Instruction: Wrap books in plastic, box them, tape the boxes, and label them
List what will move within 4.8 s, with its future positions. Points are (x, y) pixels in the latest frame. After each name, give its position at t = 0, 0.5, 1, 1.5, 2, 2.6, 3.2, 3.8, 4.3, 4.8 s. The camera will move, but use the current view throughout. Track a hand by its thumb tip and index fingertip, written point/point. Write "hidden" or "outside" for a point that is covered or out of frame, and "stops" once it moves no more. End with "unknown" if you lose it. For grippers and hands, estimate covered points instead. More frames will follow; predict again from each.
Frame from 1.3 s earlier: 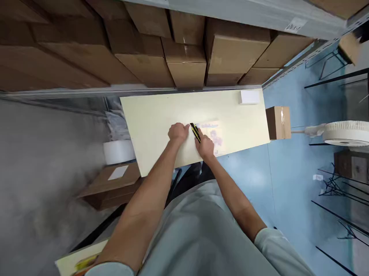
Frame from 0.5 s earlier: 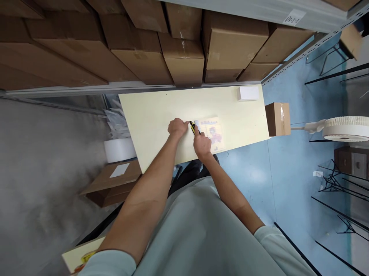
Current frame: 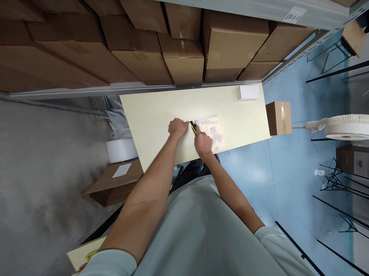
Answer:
yellow and black utility knife: (195, 130) (197, 139) (201, 157) (221, 161) (258, 97) outside outside stops
picture book in plastic wrap: (210, 133) (210, 133) (210, 133) (210, 133) (210, 133) (210, 133) (210, 133) (218, 132) (229, 119) (230, 123)
left hand: (188, 123)/(186, 126) (188, 123)/(186, 126) (188, 123)/(186, 126) (197, 128)/(195, 129) (222, 115)/(226, 117) (295, 6)/(285, 20) (207, 135)/(201, 134) (212, 134)/(206, 132) (209, 119)/(207, 122) (205, 114)/(205, 103)
right hand: (199, 137)/(198, 126) (201, 148)/(199, 135) (208, 167)/(203, 155) (224, 168)/(223, 155) (258, 106)/(262, 97) outside (227, 129)/(226, 127) (220, 131)/(220, 131) (238, 119)/(231, 115) (239, 122)/(230, 117)

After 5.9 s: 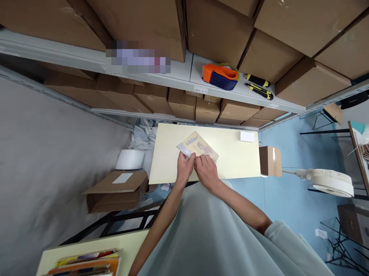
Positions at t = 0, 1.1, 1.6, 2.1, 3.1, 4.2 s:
picture book in plastic wrap: (197, 150) (164, 137) (166, 139) (165, 139) (167, 138) (167, 138)
left hand: (195, 152)/(191, 152) (154, 144)/(152, 139) (156, 146)/(155, 141) unknown
right hand: (197, 163)/(193, 162) (171, 136)/(174, 138) (177, 140)/(178, 139) (175, 141)/(177, 137) outside/(123, 257) unknown

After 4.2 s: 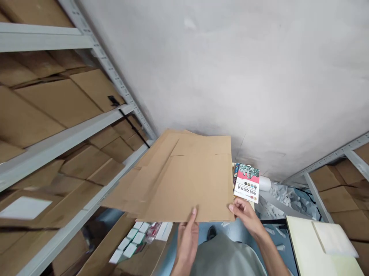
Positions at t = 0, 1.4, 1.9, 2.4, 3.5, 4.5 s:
long brown cardboard box: (190, 180) outside outside outside outside outside

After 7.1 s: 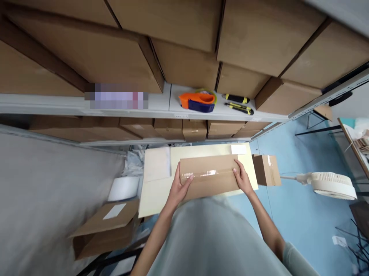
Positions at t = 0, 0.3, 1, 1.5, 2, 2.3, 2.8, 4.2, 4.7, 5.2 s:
orange and blue tape dispenser: (198, 100) (198, 100) (196, 105) (201, 121) (207, 185) (206, 191) (204, 197) (210, 173) (208, 176) (207, 179)
left hand: (192, 175)/(179, 162) (188, 170)/(177, 152) (192, 122)/(180, 102) (176, 146)/(162, 126) (178, 197)/(180, 184) (171, 201)/(177, 193) (171, 204)/(176, 204) (162, 184)/(166, 185) (168, 182)/(172, 185) (173, 185)/(172, 176)
right hand: (235, 170)/(234, 161) (230, 166)/(231, 155) (187, 110)/(200, 100) (194, 129)/(205, 116) (202, 201)/(213, 186) (199, 211)/(213, 191) (197, 221)/(211, 196) (207, 183)/(218, 177) (202, 184)/(216, 178) (201, 189)/(215, 181)

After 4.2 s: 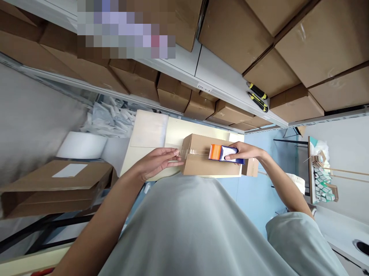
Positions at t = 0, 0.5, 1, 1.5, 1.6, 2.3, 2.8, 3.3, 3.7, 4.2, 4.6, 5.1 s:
orange and blue tape dispenser: (225, 153) (221, 156) (220, 158) (223, 160) (225, 160) (236, 160) (262, 163) (267, 164) (266, 163) (265, 163) (251, 161) (261, 147)
left hand: (181, 152)/(179, 155) (181, 153)/(178, 157) (182, 156)/(177, 147) (208, 175)/(190, 144) (211, 175)/(196, 143) (210, 168)/(202, 144) (211, 167)/(202, 143) (217, 167)/(200, 143) (215, 165)/(200, 142) (215, 166)/(200, 142) (215, 167)/(203, 143) (236, 151)/(236, 148)
right hand: (226, 162)/(230, 159) (219, 162)/(227, 160) (218, 166)/(226, 162) (218, 168)/(227, 164) (219, 168)/(229, 165) (229, 166)/(243, 163) (260, 169)/(263, 169) (268, 168)/(266, 169) (269, 167)/(264, 168) (264, 167)/(266, 168) (249, 165)/(250, 163) (260, 151)/(264, 150)

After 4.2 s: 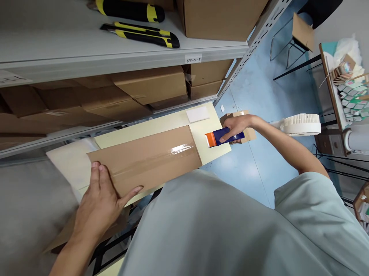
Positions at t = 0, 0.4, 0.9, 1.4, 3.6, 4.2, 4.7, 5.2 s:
long brown cardboard box: (147, 162) (149, 160) (163, 160) (163, 160) (150, 169) (92, 191) (130, 172) (47, 215)
orange and blue tape dispenser: (224, 136) (211, 139) (191, 120) outside outside stops
left hand: (139, 183)/(101, 163) (139, 185)/(101, 163) (70, 185)/(96, 168) outside (83, 168)/(125, 162) outside/(66, 192) unknown
right hand: (217, 146)/(231, 141) (208, 148)/(211, 142) (183, 133)/(199, 122) outside (192, 138)/(180, 144) (191, 153)/(181, 146) (184, 161)/(184, 159) (3, 218)/(31, 183)

